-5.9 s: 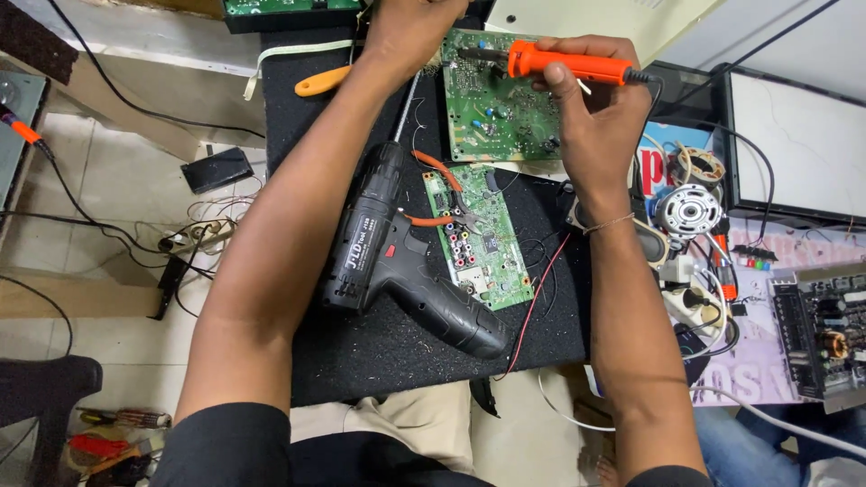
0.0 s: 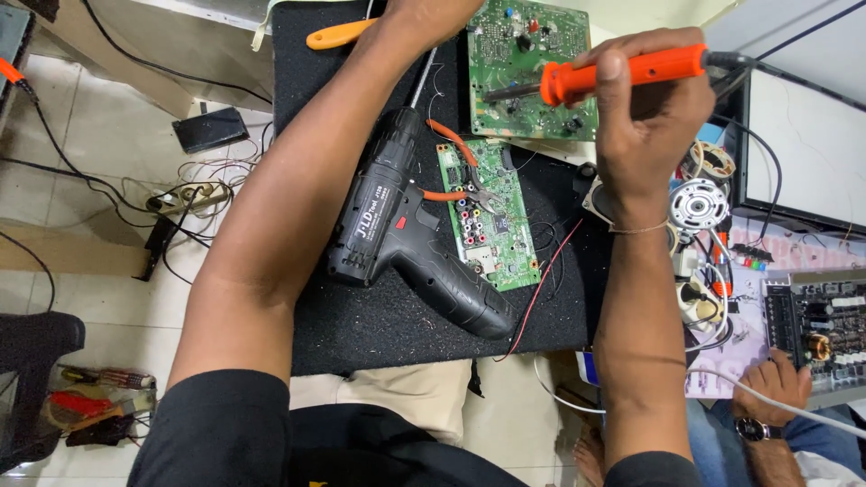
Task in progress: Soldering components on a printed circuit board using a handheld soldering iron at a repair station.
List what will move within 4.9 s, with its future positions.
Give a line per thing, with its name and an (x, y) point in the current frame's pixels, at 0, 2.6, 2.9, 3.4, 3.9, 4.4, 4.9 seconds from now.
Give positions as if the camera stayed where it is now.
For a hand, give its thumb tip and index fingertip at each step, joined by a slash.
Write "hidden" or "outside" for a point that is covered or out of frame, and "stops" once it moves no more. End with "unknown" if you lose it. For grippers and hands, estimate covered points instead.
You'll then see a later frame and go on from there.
orange soldering iron: (602, 74) (587, 88) (596, 86) (605, 82) (621, 75) (625, 78) (604, 82)
right hand: (609, 51)/(612, 51) (592, 74)/(597, 72) (600, 75)/(604, 70) (614, 63)/(615, 58) (637, 51)/(633, 50) (642, 53)/(636, 51) (613, 63)/(615, 60)

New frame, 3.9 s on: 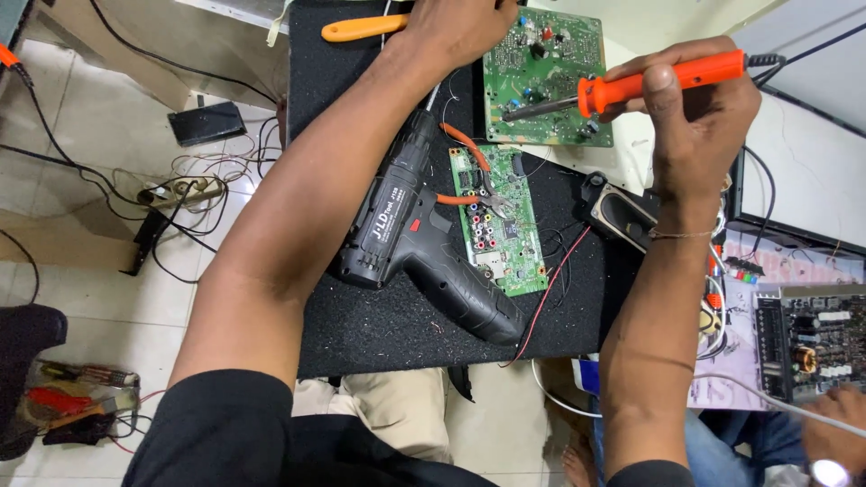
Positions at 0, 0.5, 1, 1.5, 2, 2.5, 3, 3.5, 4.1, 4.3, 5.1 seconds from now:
orange soldering iron: (636, 85) (640, 89) (620, 91) (619, 96) (628, 92) (633, 87) (630, 90) (631, 90) (639, 91) (641, 91) (631, 92)
right hand: (655, 63)/(648, 62) (660, 65)/(651, 63) (630, 73)/(630, 71) (621, 77)/(626, 77) (615, 78)/(623, 76) (629, 69)/(631, 72) (632, 65)/(623, 79) (633, 65)/(631, 76) (644, 67)/(642, 72) (646, 67)/(647, 72) (635, 72)/(638, 74)

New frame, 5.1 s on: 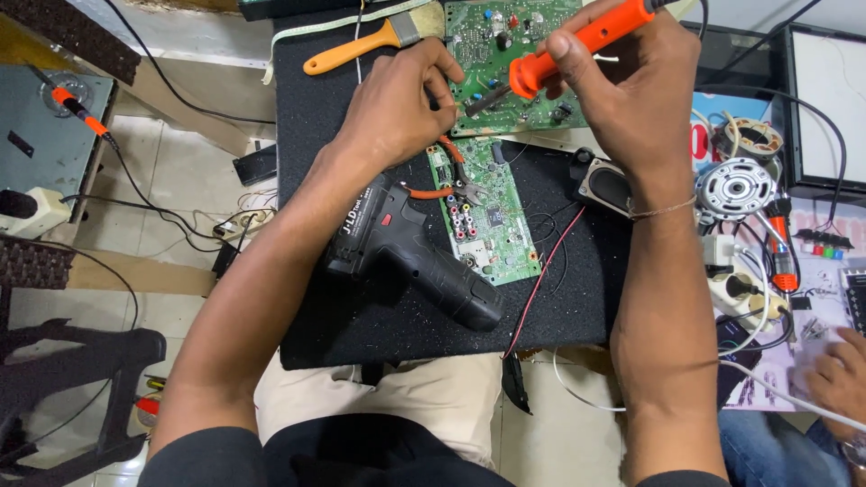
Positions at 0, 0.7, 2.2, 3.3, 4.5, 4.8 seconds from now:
left hand: (454, 115)/(457, 83) (453, 116)/(461, 87) (452, 115)/(455, 87) (433, 111)/(456, 86) stops

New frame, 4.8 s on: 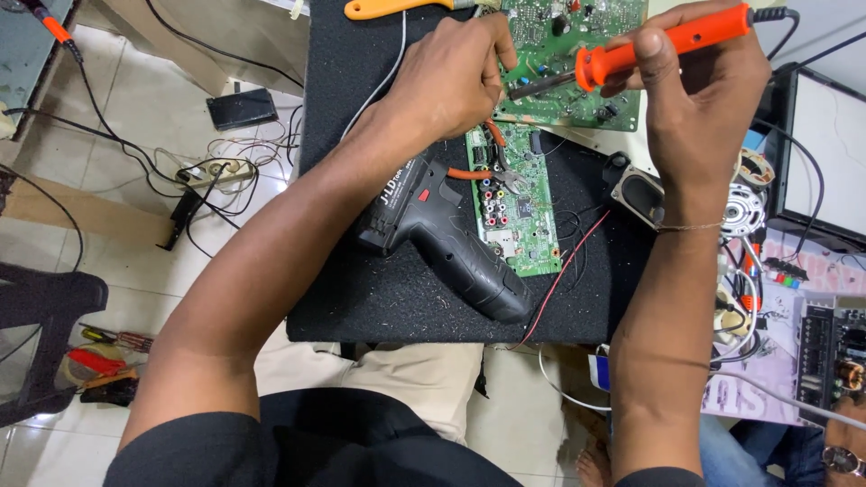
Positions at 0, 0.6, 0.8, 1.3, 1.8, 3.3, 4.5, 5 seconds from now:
right hand: (646, 24)/(649, 34) (636, 30)/(641, 32) (631, 27)/(641, 33) (626, 17)/(644, 24) (627, 19)/(643, 27) (645, 18)/(656, 26) (632, 22)/(647, 32) (628, 25)/(645, 28)

